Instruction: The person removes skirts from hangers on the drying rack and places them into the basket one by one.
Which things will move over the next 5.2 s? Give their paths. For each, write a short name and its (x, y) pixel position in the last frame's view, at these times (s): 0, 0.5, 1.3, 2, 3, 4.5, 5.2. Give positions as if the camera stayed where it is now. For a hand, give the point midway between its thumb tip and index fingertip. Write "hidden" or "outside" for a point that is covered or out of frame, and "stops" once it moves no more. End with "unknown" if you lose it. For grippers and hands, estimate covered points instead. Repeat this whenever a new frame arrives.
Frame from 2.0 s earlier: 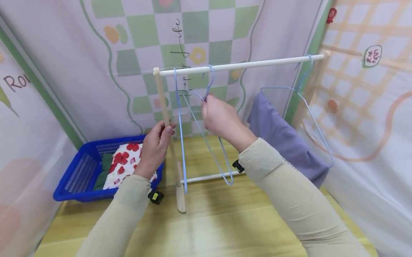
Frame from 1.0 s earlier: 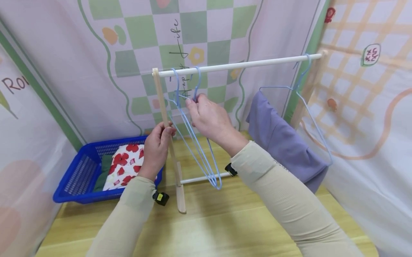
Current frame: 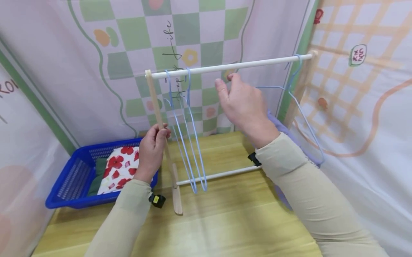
purple skirt: (283, 131) (283, 131) (275, 152) (272, 150) (260, 146) (243, 156) (235, 160)
light blue wire hanger: (291, 110) (291, 110) (288, 110) (285, 110) (277, 112) (256, 116) (244, 119)
right hand: (232, 79) (276, 69) (303, 95) (299, 98) (287, 102) (263, 98) (251, 101)

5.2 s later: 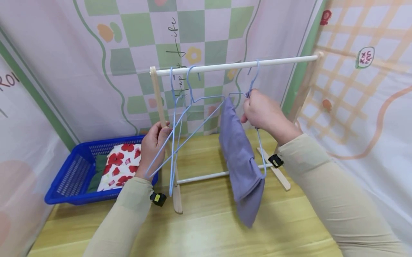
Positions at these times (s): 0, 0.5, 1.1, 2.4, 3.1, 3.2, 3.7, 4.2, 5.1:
purple skirt: (242, 161) (237, 161) (231, 163) (228, 162) (228, 161) (228, 161) (226, 161) stops
light blue wire hanger: (249, 119) (242, 120) (235, 120) (233, 121) stops
left hand: (177, 125) (177, 125) (176, 125) (176, 124) (168, 137) (168, 143) (182, 159) (211, 160) (215, 156)
right hand: (256, 101) (249, 104) (243, 105) (239, 104) (238, 103) (238, 103) (237, 104) (236, 103) (236, 100)

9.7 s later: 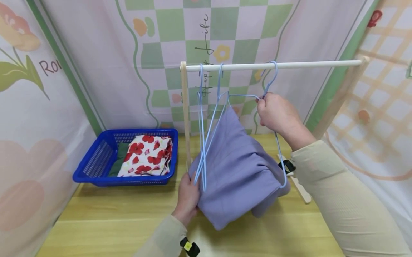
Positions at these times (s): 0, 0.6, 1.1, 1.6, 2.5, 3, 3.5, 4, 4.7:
purple skirt: (236, 172) (234, 173) (231, 174) (229, 174) (226, 176) (225, 174) (222, 172) (215, 184) (198, 190)
left hand: (207, 173) (200, 172) (192, 173) (185, 171) (175, 173) (170, 172) (163, 172) (157, 169) (147, 154)

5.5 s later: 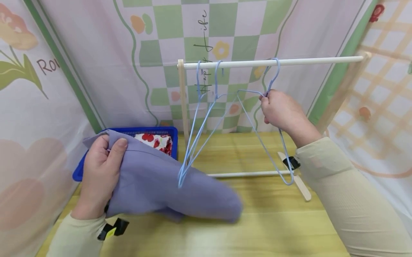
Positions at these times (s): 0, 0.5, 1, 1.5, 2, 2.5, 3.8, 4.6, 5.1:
purple skirt: (158, 182) (156, 186) (155, 186) (153, 186) (154, 187) (152, 186) (152, 178) (146, 171) (145, 166)
left hand: (131, 142) (133, 129) (137, 119) (143, 127) (143, 139) (140, 135) (136, 123) (123, 103) (131, 118)

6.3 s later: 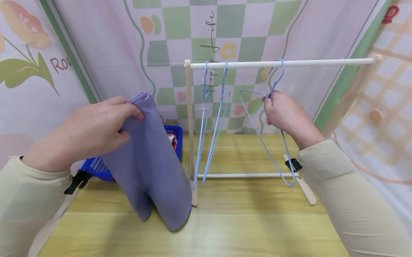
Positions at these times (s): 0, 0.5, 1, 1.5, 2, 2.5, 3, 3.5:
purple skirt: (149, 161) (150, 156) (148, 165) (147, 165) (145, 157) (141, 144) (137, 137) (134, 126)
left hand: (139, 125) (141, 118) (134, 112) (136, 125) (136, 124) (124, 94) (120, 91) (108, 72)

